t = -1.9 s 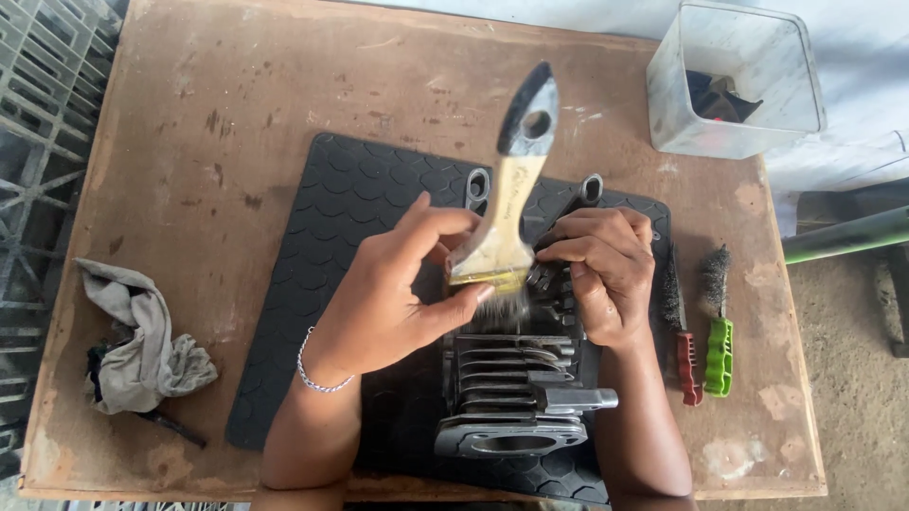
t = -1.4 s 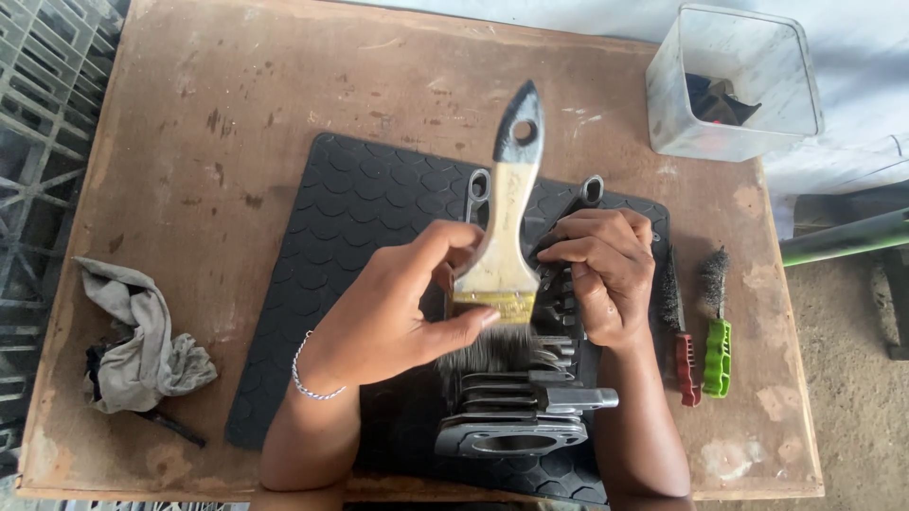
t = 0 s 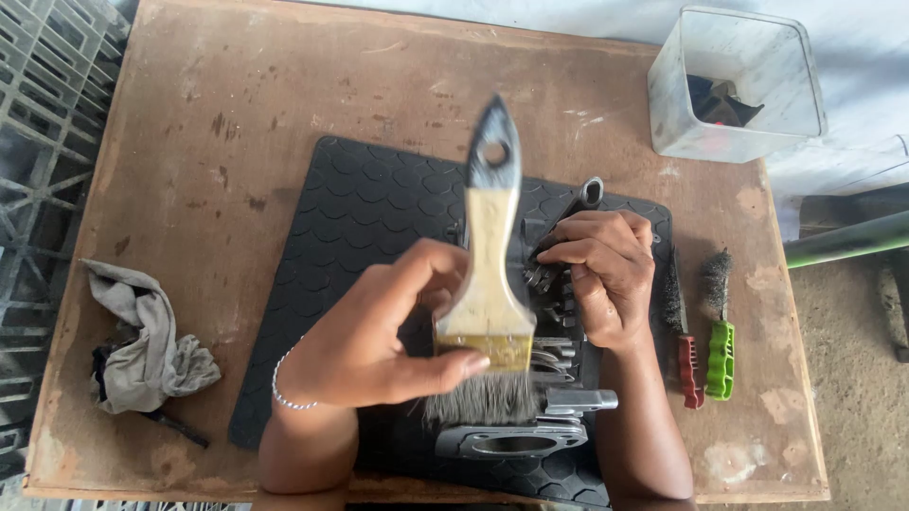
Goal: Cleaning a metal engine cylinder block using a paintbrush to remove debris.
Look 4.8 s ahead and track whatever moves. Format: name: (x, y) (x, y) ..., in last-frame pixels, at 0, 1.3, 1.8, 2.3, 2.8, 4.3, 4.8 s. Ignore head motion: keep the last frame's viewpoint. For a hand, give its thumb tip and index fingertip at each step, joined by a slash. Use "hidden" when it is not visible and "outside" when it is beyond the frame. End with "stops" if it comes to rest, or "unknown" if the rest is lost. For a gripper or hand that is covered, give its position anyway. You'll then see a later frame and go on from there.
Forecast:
wooden-handled paintbrush: (486, 285) (482, 264) (498, 294) (493, 298) (502, 317) (489, 224) (503, 289)
left hand: (479, 371)/(476, 294) (477, 336)/(469, 268) (484, 374)/(486, 289) (477, 377)/(482, 298) (478, 402)/(486, 317) (480, 286)/(484, 217) (483, 364)/(500, 290)

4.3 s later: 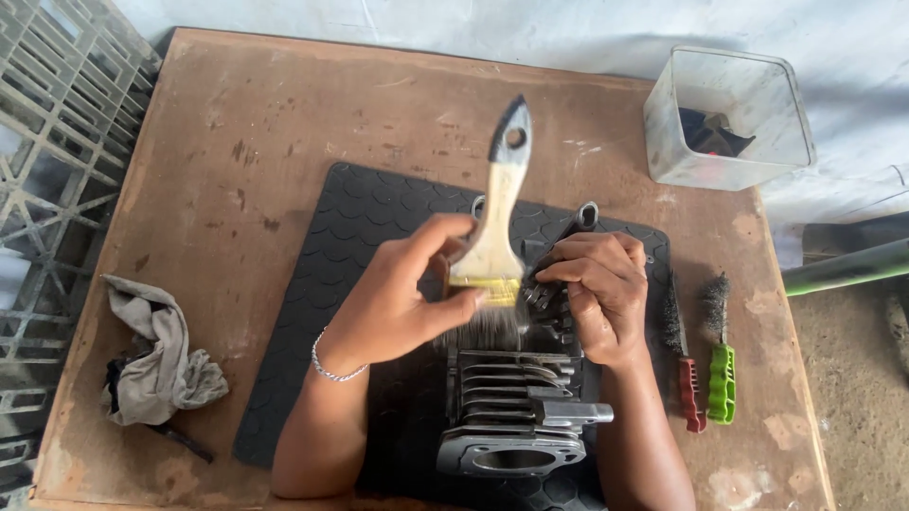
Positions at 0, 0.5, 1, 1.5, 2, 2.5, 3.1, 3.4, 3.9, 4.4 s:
wooden-handled paintbrush: (491, 243) (504, 302) (466, 216) (472, 220) (496, 245) (496, 243) (497, 217) (511, 233) (505, 247) (487, 243)
left hand: (483, 301)/(486, 236) (484, 373)/(501, 302) (472, 276)/(458, 208) (474, 274)/(475, 214) (480, 301)/(495, 240) (483, 303)/(502, 241) (491, 274)/(495, 209) (492, 282)/(507, 224) (487, 300)/(501, 240) (490, 309)/(497, 245)
right hand: (561, 292)/(540, 282) (562, 297)/(542, 287) (561, 297)/(542, 287) (579, 280)/(533, 284) (577, 278)/(534, 279) (569, 284)/(531, 285) (572, 283)/(535, 283) (575, 277)/(534, 280) stops

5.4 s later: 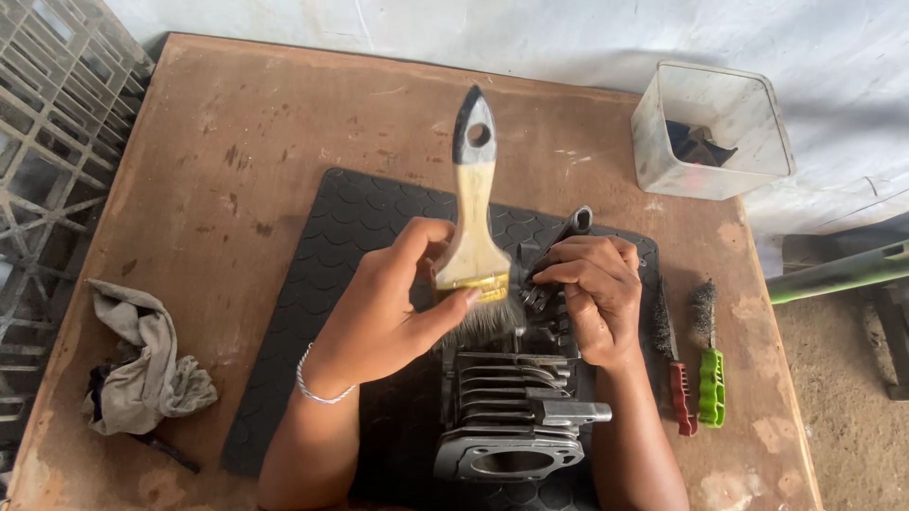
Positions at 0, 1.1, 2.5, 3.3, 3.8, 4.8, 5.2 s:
wooden-handled paintbrush: (472, 241) (482, 254) (494, 290) (478, 264) (485, 257) (485, 252) (486, 280)
left hand: (474, 300)/(462, 250) (476, 315)/(467, 260) (483, 359)/(479, 306) (482, 334)/(481, 280) (483, 319)/(474, 267) (477, 316)/(475, 259) (480, 349)/(484, 293)

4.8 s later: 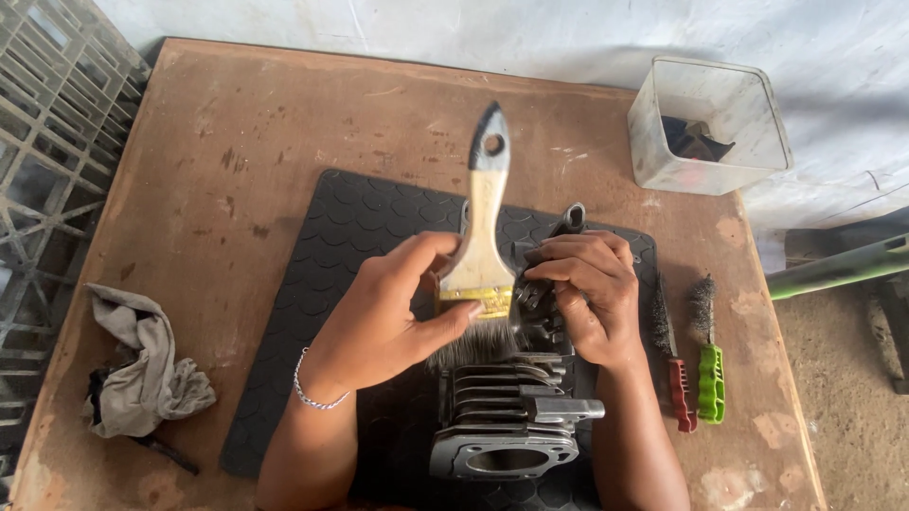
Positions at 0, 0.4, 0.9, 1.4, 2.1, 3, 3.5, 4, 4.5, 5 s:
wooden-handled paintbrush: (479, 251) (480, 279) (487, 298) (505, 263) (522, 292) (469, 271) (500, 271) (447, 279) (461, 261) (464, 265)
left hand: (472, 315)/(469, 258) (475, 348)/(478, 292) (479, 375)/(482, 316) (508, 326)/(502, 270) (502, 354)/(502, 293) (465, 346)/(460, 285) (517, 351)/(497, 278) (461, 366)/(473, 259) (477, 333)/(464, 260) (472, 334)/(454, 273)

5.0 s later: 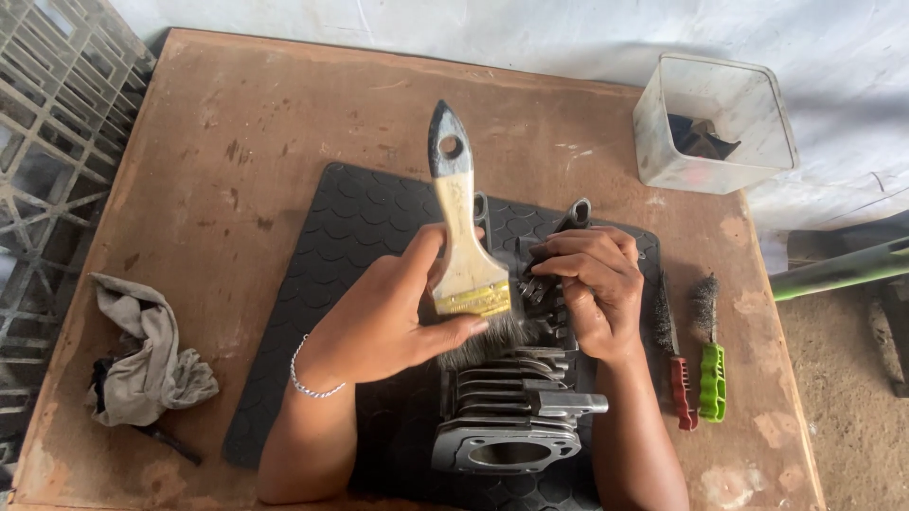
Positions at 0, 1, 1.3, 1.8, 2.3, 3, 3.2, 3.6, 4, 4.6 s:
wooden-handled paintbrush: (466, 257) (467, 250) (488, 305) (489, 302) (483, 307) (480, 250) (478, 286) (473, 249) (472, 245) (473, 269)
left hand: (473, 326)/(456, 265) (470, 323)/(469, 241) (481, 395)/(508, 288) (481, 390)/(504, 287) (478, 396)/(508, 285) (478, 326)/(480, 238) (485, 375)/(511, 262) (477, 328)/(484, 230) (474, 320)/(473, 236) (478, 363)/(501, 255)

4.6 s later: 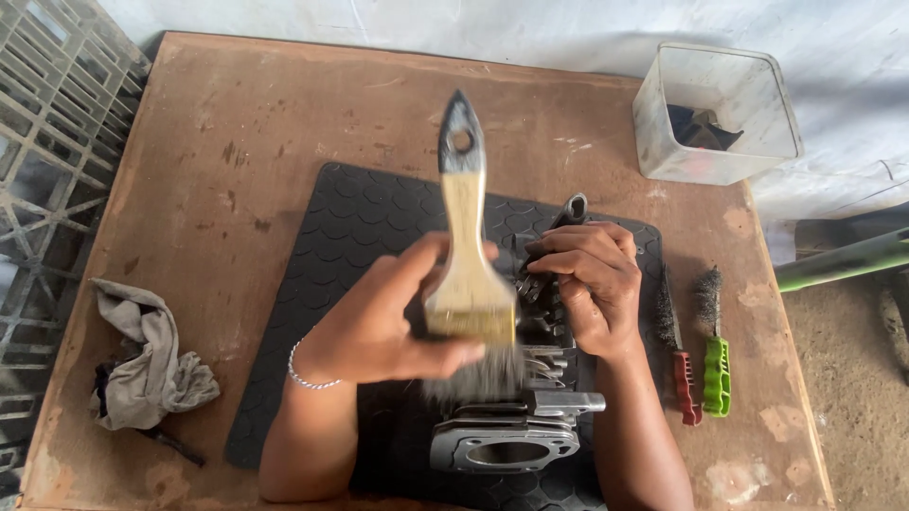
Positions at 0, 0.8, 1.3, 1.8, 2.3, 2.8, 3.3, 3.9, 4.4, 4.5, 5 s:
wooden-handled paintbrush: (467, 267) (481, 264) (479, 260) (470, 249) (464, 249) (462, 248) (464, 250) (465, 248) (463, 252) (462, 281) (465, 279)
left hand: (474, 361)/(495, 252) (478, 344)/(486, 265) (476, 340)/(474, 265) (470, 327)/(467, 256) (466, 326)/(461, 261) (465, 324)/(452, 265) (469, 329)/(458, 265) (470, 332)/(462, 261) (472, 331)/(464, 261) (470, 376)/(489, 286) (477, 372)/(492, 283)

